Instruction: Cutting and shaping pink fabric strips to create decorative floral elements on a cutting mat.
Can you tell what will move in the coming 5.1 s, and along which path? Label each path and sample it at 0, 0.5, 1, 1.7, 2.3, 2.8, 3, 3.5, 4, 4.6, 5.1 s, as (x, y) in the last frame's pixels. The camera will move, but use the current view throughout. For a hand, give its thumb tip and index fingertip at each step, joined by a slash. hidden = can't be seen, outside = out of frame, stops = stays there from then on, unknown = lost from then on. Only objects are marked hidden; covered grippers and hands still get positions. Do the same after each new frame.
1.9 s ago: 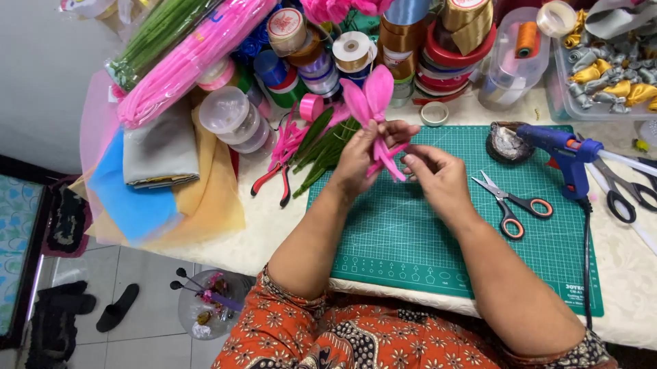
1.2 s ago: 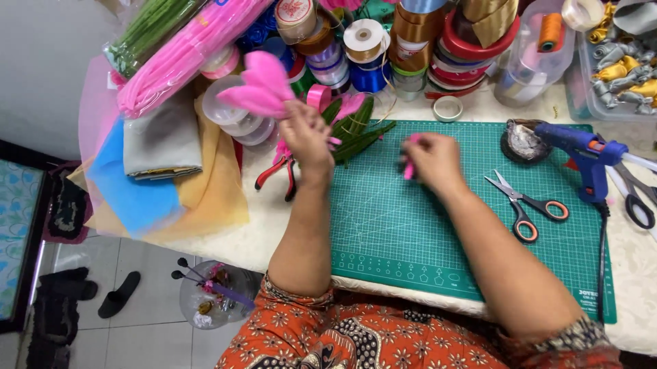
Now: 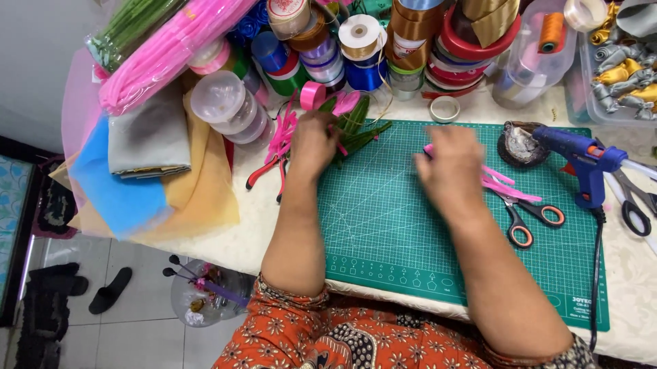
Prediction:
pink pipe-cleaner petal: (453, 167) (459, 187) stops
bunch of green pipe-cleaner leaves: (356, 127) (335, 127) (337, 125) (342, 122) (371, 114) (390, 117) (412, 124) (337, 104) (394, 112) (390, 120) (383, 123)
left hand: (337, 133)/(337, 124) (321, 141)/(320, 132) (329, 161)/(306, 133) (322, 151)/(311, 137) (349, 102)/(363, 114) (386, 129)/(381, 133) (403, 161)/(401, 158) (352, 108)/(352, 117) (377, 118)/(401, 123) (393, 123)/(400, 117) (386, 123)/(388, 109)
right hand: (419, 157)/(427, 133) (366, 149)/(362, 135) (372, 142)/(378, 138) (368, 141)/(371, 147) (390, 148)/(393, 147) (395, 139)/(404, 124) (395, 135)/(410, 133) (453, 113)/(454, 122) (424, 134)/(412, 123) (398, 137)/(408, 128) (398, 142)/(401, 132)

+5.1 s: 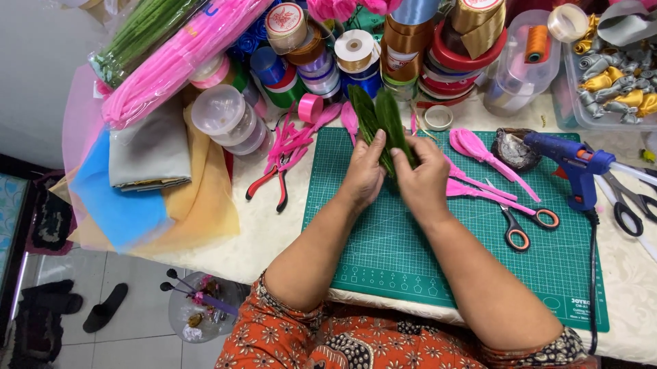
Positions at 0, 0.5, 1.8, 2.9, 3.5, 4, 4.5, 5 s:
bunch of green pipe-cleaner leaves: (382, 127) (381, 127) (377, 126) (384, 119) (348, 40) (358, 26) stops
left hand: (382, 130)/(384, 117) (370, 129)/(383, 116) (376, 130)/(389, 121) (393, 137)/(398, 144) (327, 71)/(327, 49) (332, 34)/(333, 29) (346, 40)/(347, 17) (362, 59)/(359, 35)
right hand: (394, 148)/(397, 139) (389, 155)/(388, 143) (380, 159)/(379, 152) (398, 156)/(386, 145) (374, 163)/(375, 144) (366, 173)/(362, 159) (362, 177)/(359, 168) (416, 168)/(411, 150)

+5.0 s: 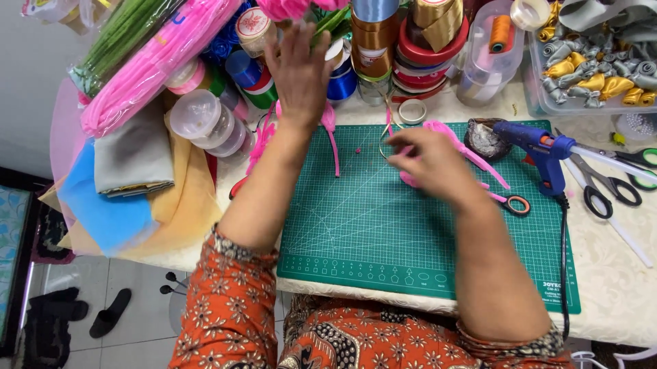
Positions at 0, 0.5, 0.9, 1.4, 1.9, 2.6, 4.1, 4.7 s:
pink pipe-cleaner petal: (328, 117) (328, 117) (328, 117) (329, 116) (344, 162) (346, 151) (338, 158) (388, 162)
pink pipe-cleaner petal: (410, 178) (418, 178) (412, 159) (389, 175) stops
pink pipe-cleaner petal: (407, 151) (412, 157) (404, 152) (394, 150) (393, 150) (393, 150) (393, 150) (365, 132)
bunch of green pipe-cleaner leaves: (328, 25) (304, 55) stops
small black and orange scissors: (509, 204) (509, 204) (509, 204) (509, 204) (509, 204) (509, 204) (462, 233) (478, 247)
thin gold ribbon strand: (388, 133) (391, 129) (352, 84) (359, 121) (359, 121) (352, 115) stops
left hand: (333, 58)/(326, 34) (391, 143)/(380, 124) (341, 80)/(340, 66) (337, 127)/(331, 127) (351, 142)/(357, 128) (329, 124)/(328, 88) (339, 164)/(344, 157) (393, 165)/(399, 163)
right hand: (389, 161)/(384, 144) (436, 181)/(435, 175) (433, 174)/(430, 170) (405, 177)/(401, 165) (424, 157)/(420, 148) (403, 172)/(401, 172) (501, 255)/(508, 239) (494, 276)/(507, 269)

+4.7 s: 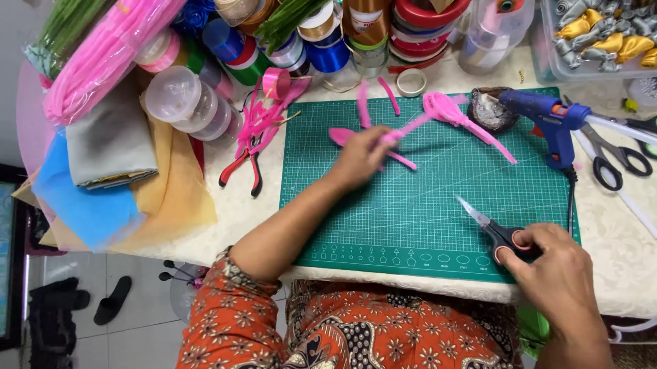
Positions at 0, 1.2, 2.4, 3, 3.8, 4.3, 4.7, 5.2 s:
pink pipe-cleaner petal: (388, 138) (409, 184) (401, 190) (361, 211) stops
pink pipe-cleaner petal: (343, 136) (343, 136) (343, 136) (328, 129) (359, 165) (385, 176) (392, 181) (395, 185)
pink pipe-cleaner petal: (363, 107) (344, 101) stops
small black and orange scissors: (495, 231) (440, 221) (427, 215) (467, 191) (415, 197) (424, 211) (427, 212) (429, 216)
pink pipe-cleaner stem piece: hidden hidden (453, 173) (461, 155) stops
left hand: (394, 142)/(400, 139) (432, 191)/(426, 200) (418, 189)/(420, 198) (366, 146)/(368, 132) (383, 166)/(380, 154) (408, 180)/(410, 176) (415, 184)/(416, 185) (417, 189)/(421, 192)
right hand: (501, 253)/(514, 246) (431, 261)/(430, 257) (420, 247)/(447, 264) (460, 225)/(457, 230) (403, 231)/(406, 234) (413, 249)/(421, 239) (416, 250)/(426, 242) (418, 252)/(430, 250)

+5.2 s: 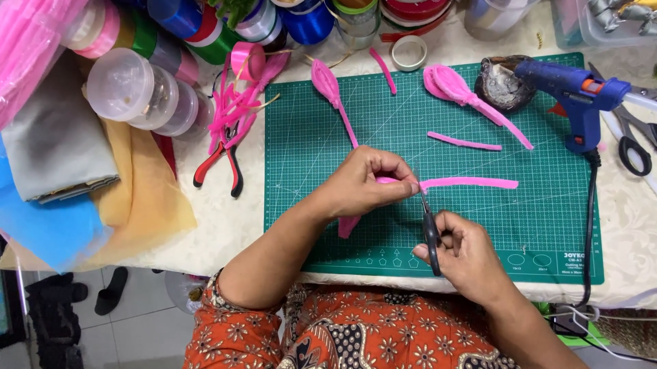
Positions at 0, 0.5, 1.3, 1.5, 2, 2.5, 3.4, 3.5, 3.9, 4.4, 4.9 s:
pink pipe-cleaner petal: (388, 183) (386, 188) (387, 198) (386, 195) hidden hidden (378, 182) stops
small black and orange scissors: (429, 228) (427, 227) (430, 226) (427, 222) (513, 204) (517, 205) (511, 203) (512, 202) (512, 201) (511, 200) (507, 200)
pink pipe-cleaner stem piece: (464, 142) (464, 142) (464, 142) (464, 142) (464, 142) (475, 141) (444, 104) (412, 53) hidden hidden hidden
pink pipe-cleaner stem piece: hidden hidden (427, 163) (423, 154) (451, 173) (454, 170) (432, 86) (410, 56) hidden hidden hidden
short pink pipe-cleaner scrap: (384, 70) (384, 70) (384, 70) (384, 70) (384, 70) (384, 70) (384, 70) (382, 67) (375, 59) (282, 69) hidden
thin gold ribbon strand: hidden hidden hidden hidden hidden hidden hidden hidden hidden (312, 31) (327, 70)
left hand: (413, 187)/(418, 191) (417, 186)/(414, 191) (414, 188)/(417, 193) (416, 185)/(415, 189) (429, 185)/(443, 160) (445, 156)/(437, 159) (419, 106)/(428, 103) (381, 79)/(396, 73) (406, 79)/(383, 82) (284, 103)/(284, 106) (305, 86)/(302, 73)
right hand: (415, 249)/(428, 245) (414, 246)/(434, 254) (417, 245)/(445, 257) (415, 241)/(440, 252) (498, 232)/(484, 231) (497, 229)/(485, 230) (490, 225)/(482, 228) (490, 225)/(483, 228) stops

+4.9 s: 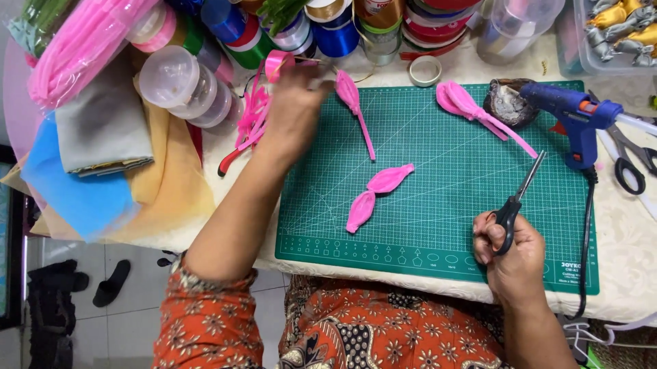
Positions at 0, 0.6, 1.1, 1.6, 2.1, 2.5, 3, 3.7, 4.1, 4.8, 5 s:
pink pipe-cleaner petal: (347, 90) (354, 107) (396, 158) (408, 195) (413, 192) (410, 181) (414, 193) (411, 200) (406, 203) (393, 211) (393, 211)
small black and orange scissors: (512, 206) (505, 209) (448, 227) (448, 228) (452, 228) (462, 222) (447, 228) (442, 233) (442, 232) (433, 236) (432, 236)
left hand: (332, 91)/(330, 80) (353, 109)/(349, 106) (419, 162)/(419, 158) (416, 156)/(434, 167) (429, 179)/(434, 191) (430, 173)/(430, 179) (436, 187)/(436, 191) (437, 194)/(434, 200) (432, 190)/(432, 195) (422, 198)/(422, 203) (419, 198)/(421, 204)
right hand: (491, 224)/(484, 231) (483, 226)/(476, 230) (434, 252)/(436, 247) (433, 252)/(448, 255) (438, 254)/(444, 253) (454, 249)/(444, 243) (433, 252)/(442, 252) (427, 256)/(437, 247) (429, 251)/(451, 260) (422, 256)/(441, 263) (420, 257)/(433, 263)

